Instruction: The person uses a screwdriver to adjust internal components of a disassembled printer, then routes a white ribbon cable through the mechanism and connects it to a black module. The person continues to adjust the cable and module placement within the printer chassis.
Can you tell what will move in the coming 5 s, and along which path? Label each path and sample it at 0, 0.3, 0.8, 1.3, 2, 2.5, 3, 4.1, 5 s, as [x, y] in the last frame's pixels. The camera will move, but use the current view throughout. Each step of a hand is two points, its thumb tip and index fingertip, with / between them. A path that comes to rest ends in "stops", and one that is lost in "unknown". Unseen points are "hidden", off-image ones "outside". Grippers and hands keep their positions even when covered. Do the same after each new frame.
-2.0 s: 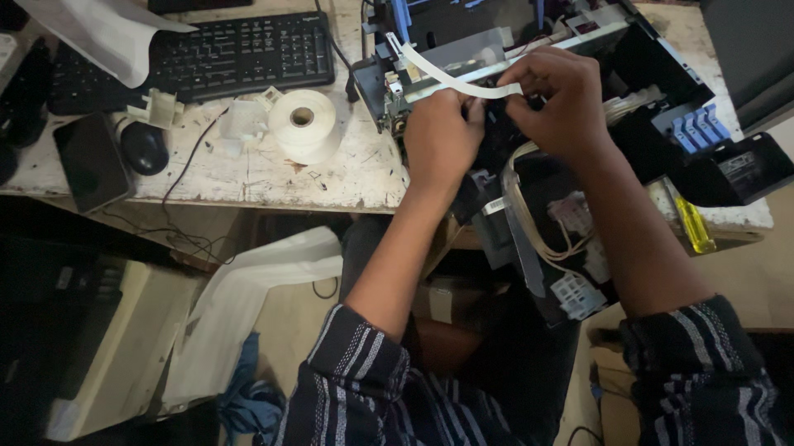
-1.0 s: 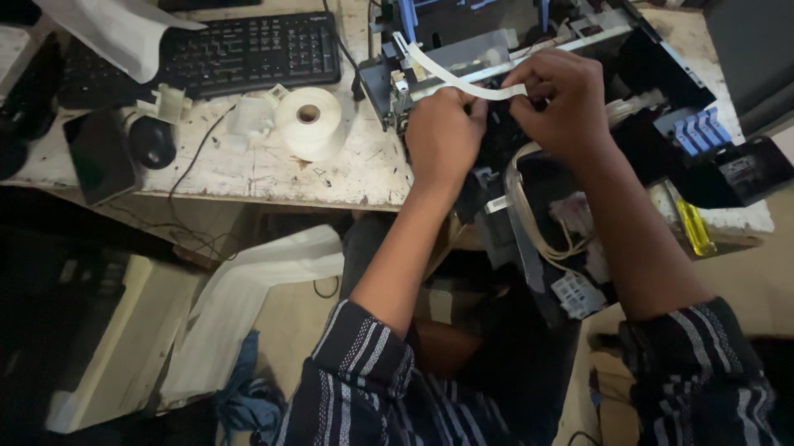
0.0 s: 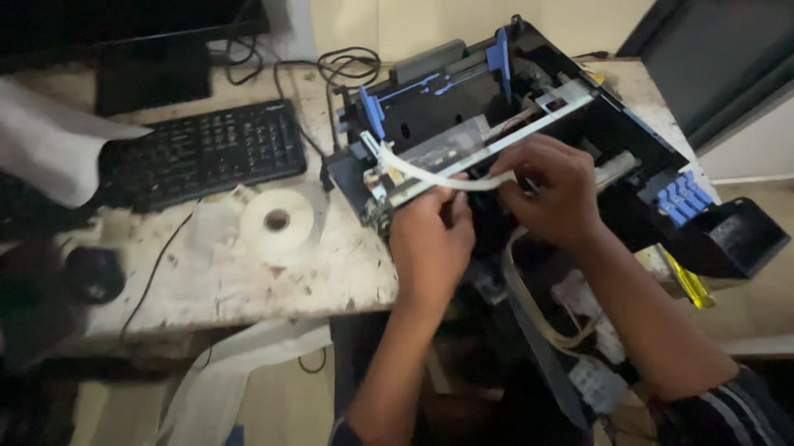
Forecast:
white ribbon cable: [428, 178] [416, 177] [422, 173] [428, 179] [429, 177] [439, 180] [433, 179] [532, 268] [554, 290]
left hand: [462, 194]/[461, 175] [448, 195]/[454, 165] [448, 198]/[455, 165] [452, 208]/[459, 175] [464, 203]/[462, 181] [467, 200]/[465, 186] [447, 196]/[410, 154] [478, 201]/[478, 180] [464, 209]/[462, 181]
right hand: [505, 180]/[501, 167] [496, 181]/[489, 167] [506, 189]/[496, 173] [506, 200]/[496, 184] [501, 197]/[494, 183] [506, 197]/[496, 186] [505, 201]/[497, 190] [500, 201]/[498, 189] [518, 201]/[510, 180]

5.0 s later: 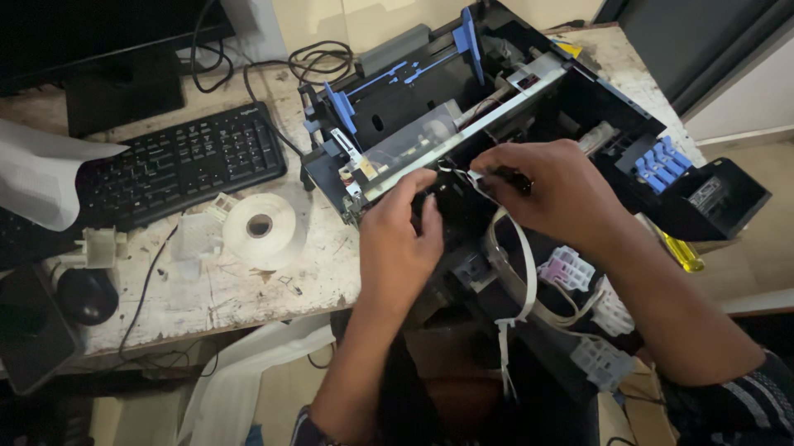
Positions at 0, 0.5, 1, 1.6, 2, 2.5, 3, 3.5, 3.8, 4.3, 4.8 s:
white ribbon cable: [530, 266] [514, 268] [504, 253] [527, 266] [522, 268] [525, 276] [528, 279] [529, 281] [528, 282] [527, 277] [527, 275]
left hand: [434, 197]/[428, 169] [438, 206]/[432, 163] [441, 204]/[435, 164] [420, 197]/[421, 167] [430, 180]/[439, 156] [440, 176]/[443, 161] [448, 177]/[443, 159] [451, 176]/[446, 164] [449, 177]/[441, 163] [448, 177]/[445, 160] [443, 180]/[436, 164]
right hand: [487, 182]/[476, 163] [477, 181]/[480, 168] [476, 180]/[484, 167] [482, 169]/[487, 164] [472, 180]/[471, 164] [463, 184]/[465, 168] [463, 184]/[457, 167] [462, 187]/[456, 170] [464, 189]/[458, 171] [465, 184]/[465, 166] [468, 182]/[473, 167]

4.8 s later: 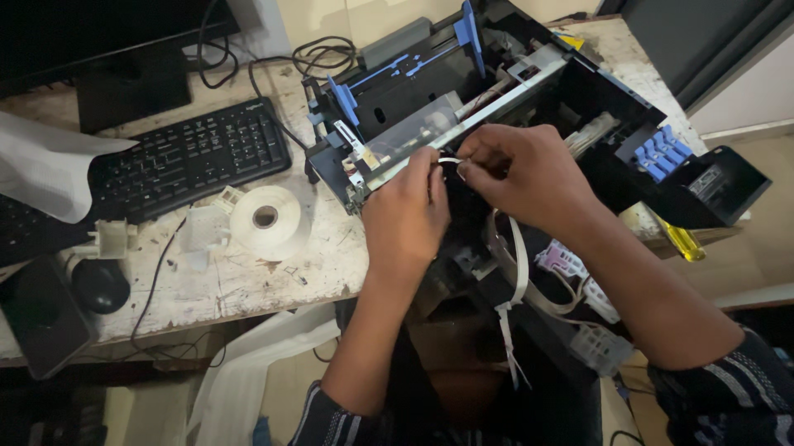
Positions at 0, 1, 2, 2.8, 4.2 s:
white ribbon cable: [522, 260] [521, 259] [525, 240] [510, 246] [467, 240]
left hand: [440, 170]/[434, 154] [444, 162]/[440, 157] [421, 177]/[415, 156] [504, 166]/[483, 146] [478, 135]/[477, 134]
right hand: [465, 172]/[469, 157] [467, 168]/[465, 157] [489, 156]/[473, 140] [775, 227]/[782, 230] outside

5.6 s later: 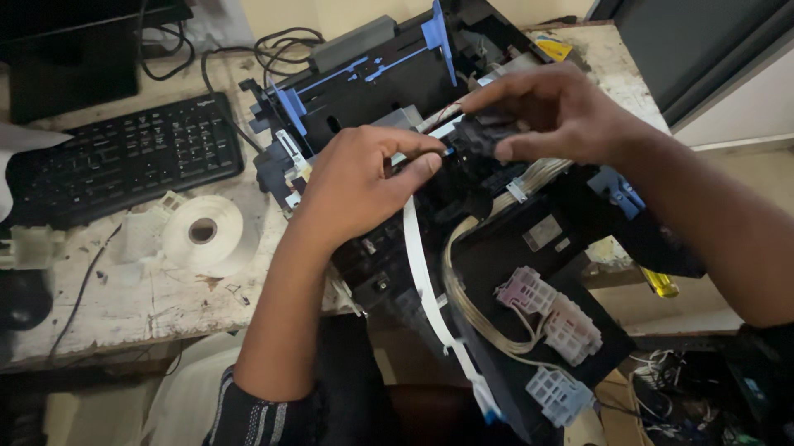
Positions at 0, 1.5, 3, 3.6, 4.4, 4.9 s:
white ribbon cable: [418, 270] [417, 277] [418, 277] [420, 279] [407, 255] [399, 255]
black print head module: [489, 134] [490, 146] [491, 143] [492, 147] [489, 152] [488, 154]
left hand: [433, 163]/[436, 149] [427, 190]/[427, 159] [437, 191]/[438, 161] [440, 192]/[443, 159] [437, 166]/[428, 182] [432, 165]/[435, 168]
right hand: [498, 157]/[467, 111] [504, 178]/[465, 121] [506, 180]/[461, 127] [496, 192]/[474, 137] stops

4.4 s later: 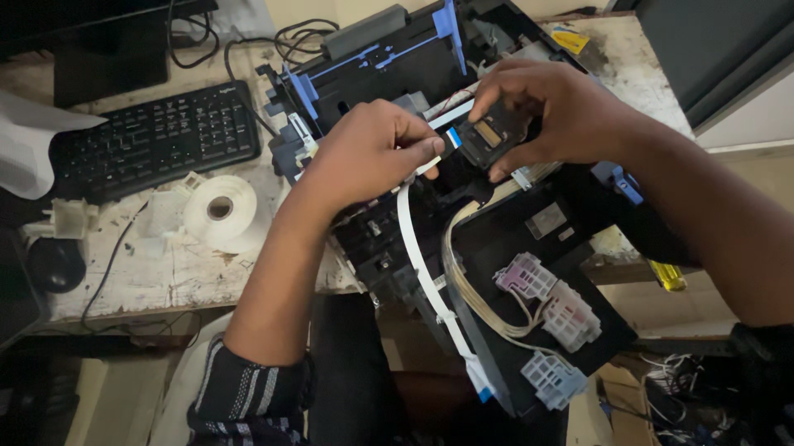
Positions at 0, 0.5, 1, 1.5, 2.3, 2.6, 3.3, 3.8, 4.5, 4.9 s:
white ribbon cable: [408, 235] [401, 235] [395, 235] [398, 236] [454, 231] [446, 236] [430, 248] [425, 237] [410, 251] [426, 244]
black print head module: [489, 135] [488, 138] [488, 136] [485, 136] [471, 148] [461, 158] [479, 163] [536, 229] [509, 264] [509, 264]
left hand: [438, 148]/[429, 164] [433, 147]/[437, 151] [427, 149]/[439, 149] [423, 150]/[431, 151] [423, 165]/[423, 145] [418, 168]/[419, 157] [430, 156]/[428, 148] [422, 155]/[424, 145] [418, 152]/[404, 124] [418, 154]/[403, 129]
right hand: [497, 178]/[475, 124] [495, 179]/[473, 125] [495, 171]/[473, 119] [496, 168]/[472, 118] [492, 163]/[468, 119] [489, 169]/[463, 127] [499, 174]/[472, 126] [538, 244]/[518, 192] [435, 185]/[427, 135] [431, 198]/[430, 149]

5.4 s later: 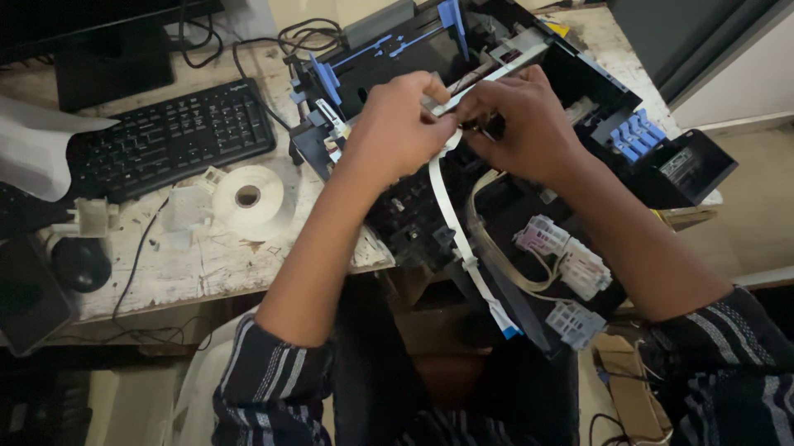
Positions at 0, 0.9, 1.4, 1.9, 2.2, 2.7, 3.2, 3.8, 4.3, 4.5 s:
white ribbon cable: [444, 202] [471, 239] [337, 138] [349, 169] [369, 166] [431, 146] [390, 211] [388, 209] stops
left hand: [448, 125]/[439, 104] [445, 251]/[471, 225] [353, 123]/[351, 118] [300, 233]/[323, 286] [382, 235]/[394, 228] [415, 144]/[413, 137] [420, 120]/[422, 112] [425, 117]/[424, 112] [420, 128]/[438, 102] [426, 134]/[431, 105]
right hand: [468, 140]/[464, 120] [465, 137]/[465, 127] [460, 137]/[462, 132] [460, 136]/[462, 130] [461, 139]/[466, 133] [461, 145]/[463, 133] [456, 147]/[448, 125] [467, 145]/[447, 122] [469, 144]/[452, 125] [470, 142]/[452, 127]

